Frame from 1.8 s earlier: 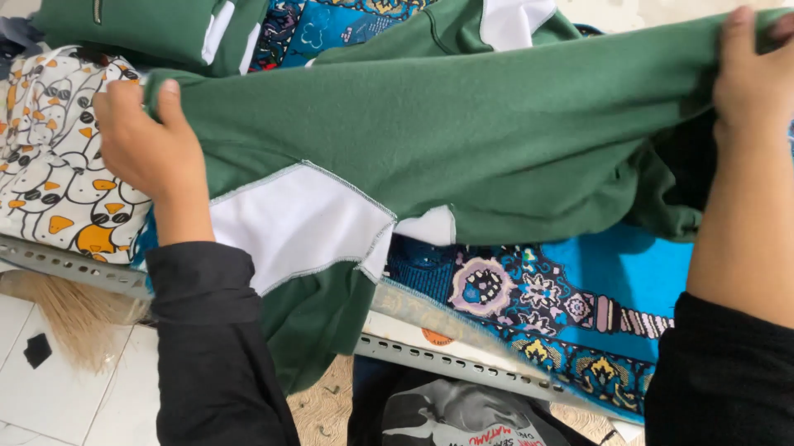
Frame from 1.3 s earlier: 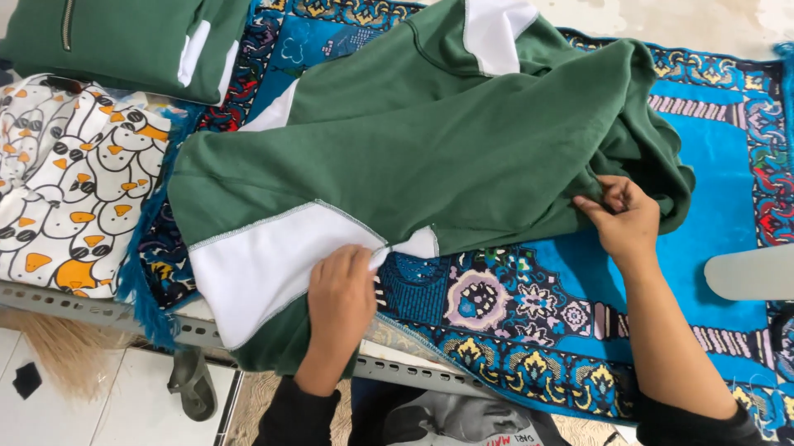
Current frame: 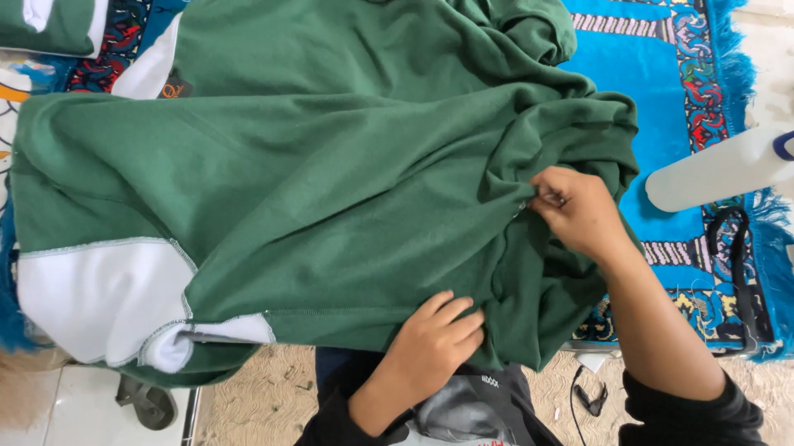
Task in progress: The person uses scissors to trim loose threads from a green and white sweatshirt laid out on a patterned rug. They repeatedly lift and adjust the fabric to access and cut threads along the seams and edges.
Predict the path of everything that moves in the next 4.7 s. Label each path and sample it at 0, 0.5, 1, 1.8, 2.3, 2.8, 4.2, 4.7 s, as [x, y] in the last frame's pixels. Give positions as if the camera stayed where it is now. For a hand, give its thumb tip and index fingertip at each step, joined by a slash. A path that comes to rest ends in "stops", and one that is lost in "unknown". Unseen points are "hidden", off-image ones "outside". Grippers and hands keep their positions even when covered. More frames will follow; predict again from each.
green and white sweatshirt: [323, 186] [328, 202] [353, 211] [359, 205] [359, 208] [363, 209] [375, 211] [388, 205]
black thread snips: [555, 197] [593, 235] [581, 311] [571, 317] [607, 292] [600, 295] [585, 302] [523, 334]
left hand: [477, 331]/[484, 327] [480, 357]/[470, 356] [485, 342]/[471, 274] [515, 304]/[514, 265] [519, 276]/[515, 277] [494, 276]/[495, 289] [500, 276]/[500, 285] [494, 279]/[495, 287]
right hand: [535, 201]/[539, 200] [559, 228]/[579, 244] [542, 308]/[581, 317] [534, 273]/[568, 301] [563, 267]/[591, 303] [556, 271]/[589, 301] [556, 293]/[577, 303] [531, 318]/[510, 346]

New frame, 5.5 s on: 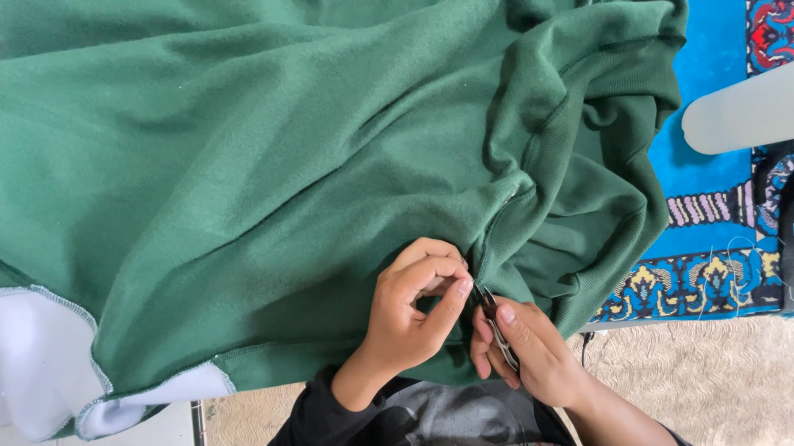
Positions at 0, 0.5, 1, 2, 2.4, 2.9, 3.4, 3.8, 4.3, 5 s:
black thread snips: [496, 327] [497, 324] [494, 315] [507, 332] [505, 331] [502, 325] [508, 327] [507, 327] [543, 331] [505, 335]
right hand: [500, 307]/[488, 344] [502, 302]/[489, 342] [497, 297]/[500, 342] [510, 308]/[504, 350] [506, 309]/[500, 350] [502, 301]/[503, 348] [505, 301]/[512, 348] [504, 298]/[516, 347] [555, 308]/[541, 352] [518, 310]/[500, 359]

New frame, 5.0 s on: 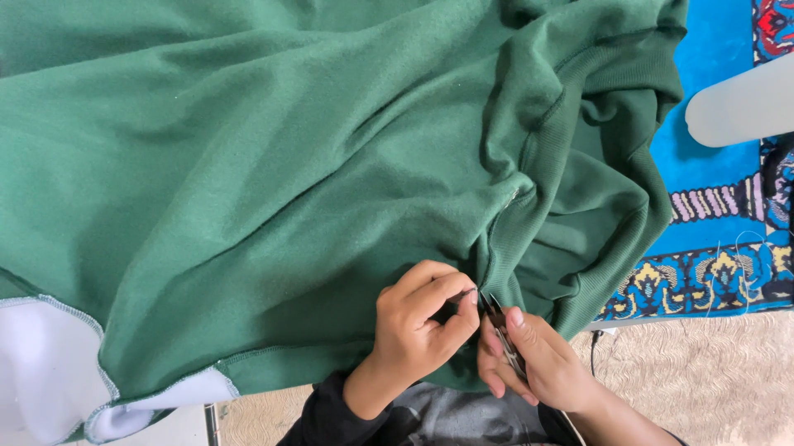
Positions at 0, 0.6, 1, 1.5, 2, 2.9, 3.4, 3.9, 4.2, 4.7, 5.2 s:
green and white sweatshirt: [323, 188] [327, 188] [326, 186] [316, 182] [293, 169] [284, 179] [300, 156] [288, 148] [305, 108] [267, 134] outside
black thread snips: [502, 334] [502, 335] [503, 329] [604, 290] [629, 307] [680, 343] [623, 300] [581, 269] [559, 252] outside outside
left hand: [468, 289]/[469, 296] [468, 293]/[467, 300] [468, 293]/[468, 297] [431, 283]/[437, 313] [459, 286]/[456, 306] [512, 334]/[522, 313] [240, 301]/[212, 283] [258, 357]/[251, 344] [180, 335]/[139, 326] outside outside
right hand: [515, 309]/[498, 359] [506, 311]/[500, 359] [502, 303]/[507, 351] [605, 284]/[591, 303] [544, 199]/[614, 236] [596, 312]/[635, 339] unknown

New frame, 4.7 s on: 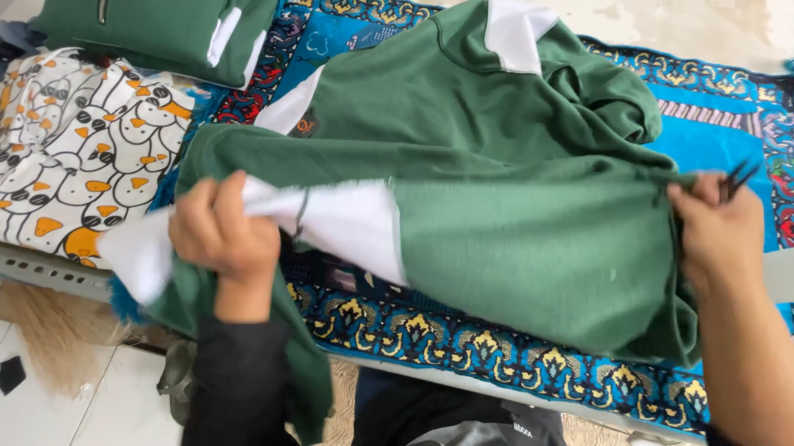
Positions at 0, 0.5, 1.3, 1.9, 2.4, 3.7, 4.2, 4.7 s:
green and white sweatshirt: [434, 204] [441, 109] [398, 131] [404, 132] [404, 127] [400, 119] stops
black thread snips: [733, 182] [697, 131] [615, 18] [573, 203] [619, 185] [640, 179] [604, 189] [646, 174]
left hand: [232, 201]/[240, 176] [131, 90]/[138, 72] [509, 169]/[486, 101] [484, 157]/[487, 148] [484, 148]/[489, 144] [462, 140]/[462, 140] [427, 118]/[435, 131] [383, 115]/[392, 117]
right hand: [678, 188]/[718, 206] outside [558, 33]/[595, 54] [538, 190]/[574, 205] [578, 159]/[595, 196] [580, 198]/[627, 206] [568, 191]/[605, 196] [645, 153]/[654, 174]

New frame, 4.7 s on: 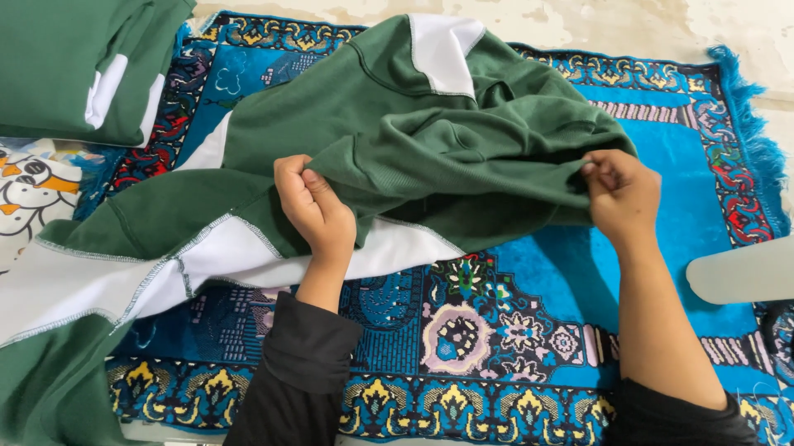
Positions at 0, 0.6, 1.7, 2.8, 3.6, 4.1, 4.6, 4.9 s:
green and white sweatshirt: [335, 161] [340, 162] [346, 170] [351, 170] stops
black thread snips: [589, 191] [641, 166] [551, 204] [544, 208] [561, 192] [548, 195] [552, 193] [554, 192]
left hand: [304, 172]/[317, 170] [321, 152]/[325, 171] [471, 215]/[476, 202] [441, 204]/[450, 201] [439, 215]/[445, 224] [474, 223]/[472, 219] [446, 213]/[450, 218] [450, 220]/[459, 229]
right hand: [588, 164]/[599, 185] [604, 160]/[623, 186] [508, 211]/[549, 216] [507, 235]/[544, 225] [520, 216]/[554, 215] [510, 222]/[544, 218] [516, 220]/[547, 216] [517, 217]/[548, 213]

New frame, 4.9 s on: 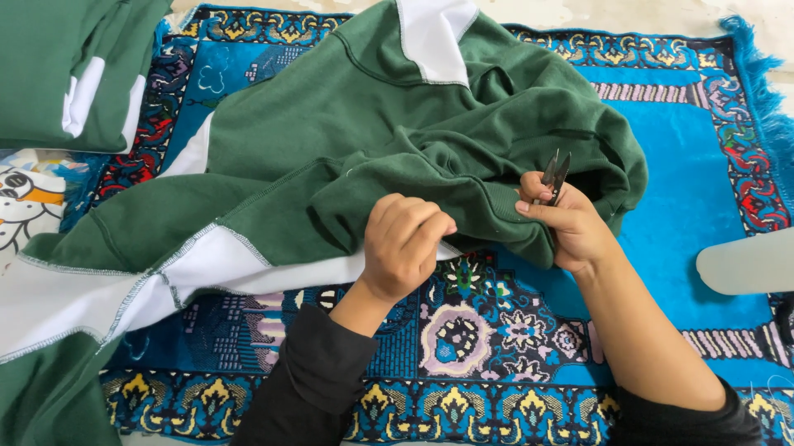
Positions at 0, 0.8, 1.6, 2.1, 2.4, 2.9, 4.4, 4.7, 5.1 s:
black thread snips: [555, 180] [530, 185] [536, 192] [534, 195] [526, 202] [536, 194] [606, 183] [612, 184] [547, 217]
left hand: [442, 216]/[453, 226] [471, 216]/[478, 211] [482, 235]/[484, 232] [461, 235]/[468, 231] [484, 243]/[492, 243] [466, 229]/[475, 235] [498, 313]/[470, 245] [362, 261]/[381, 249] [288, 223]/[297, 217]
right hand: [516, 208]/[549, 202] [506, 217]/[531, 208] [495, 217]/[531, 215] [492, 220]/[529, 219] [487, 223]/[525, 223] [497, 222]/[532, 218] [548, 197]/[602, 207] [552, 221]/[611, 218] [517, 239]/[557, 229]

